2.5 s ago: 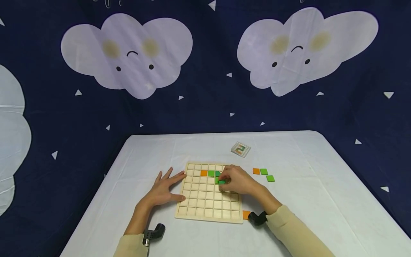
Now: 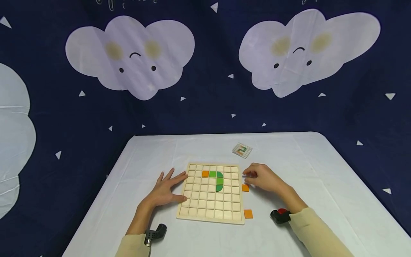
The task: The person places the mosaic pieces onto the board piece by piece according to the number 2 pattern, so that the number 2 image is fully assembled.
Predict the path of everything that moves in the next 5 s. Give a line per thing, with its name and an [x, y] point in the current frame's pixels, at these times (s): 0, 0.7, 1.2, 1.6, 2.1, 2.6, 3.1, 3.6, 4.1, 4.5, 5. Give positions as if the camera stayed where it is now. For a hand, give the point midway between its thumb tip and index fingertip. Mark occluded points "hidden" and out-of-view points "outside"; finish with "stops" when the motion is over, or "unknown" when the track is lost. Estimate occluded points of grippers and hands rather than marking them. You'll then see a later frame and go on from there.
light green square tile: [265, 172] [265, 172] [265, 173] [265, 173] [263, 173] [256, 172] [244, 174] [234, 176] [223, 180] [217, 183] [214, 187]
right hand: [245, 178] [263, 171] [266, 173] [264, 174] [261, 174] [255, 174] [244, 175] [233, 177] [221, 180] [216, 184] [212, 189]

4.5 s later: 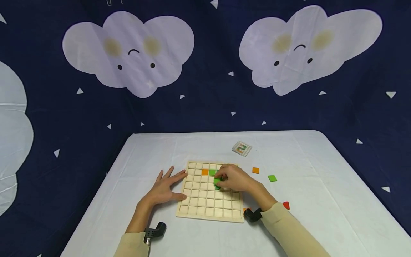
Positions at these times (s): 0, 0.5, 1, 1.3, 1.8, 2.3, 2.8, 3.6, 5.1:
right hand: [216, 183] [212, 188] [210, 189] [210, 189] [214, 186] [227, 184] [239, 186] [255, 190] [281, 207]

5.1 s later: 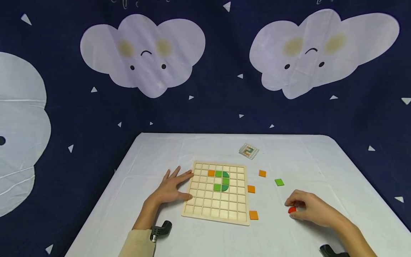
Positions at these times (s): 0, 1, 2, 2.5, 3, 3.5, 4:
red quarter-circle tile: [292, 210] [283, 203] [265, 194] [256, 190] [250, 189] [242, 185] [235, 183]
right hand: [288, 211] [284, 204] [266, 194] [258, 191] [252, 190] [243, 186] [236, 184]

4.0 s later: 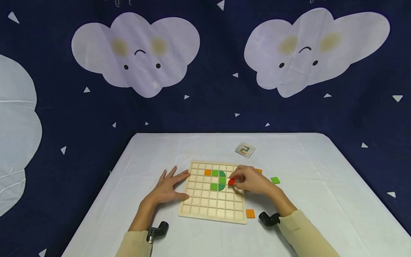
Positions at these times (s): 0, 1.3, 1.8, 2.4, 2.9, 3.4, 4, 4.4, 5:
red quarter-circle tile: [231, 182] [215, 182] [212, 183] [207, 186] stops
right hand: [232, 183] [215, 184] [211, 185] [207, 188] [207, 189] [206, 188] [207, 188] [215, 183] [225, 181]

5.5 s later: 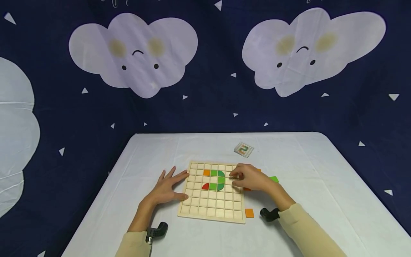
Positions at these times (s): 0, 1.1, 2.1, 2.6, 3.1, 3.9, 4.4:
light green square tile: [274, 179] hidden [274, 179] [274, 178] [274, 179] [268, 180] [264, 180]
right hand: [232, 181] [258, 179] [274, 180] [274, 181] [274, 181] [268, 182] [264, 181]

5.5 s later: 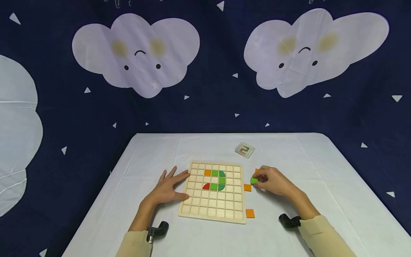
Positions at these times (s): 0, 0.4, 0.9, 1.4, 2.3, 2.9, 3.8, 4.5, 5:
light green square tile: [254, 181] [249, 181] [244, 182] [236, 183] [221, 187] [212, 190] [205, 193] stops
right hand: [254, 182] [249, 182] [242, 183] [236, 184] [221, 189] [212, 192] [204, 197] [210, 191] [223, 185]

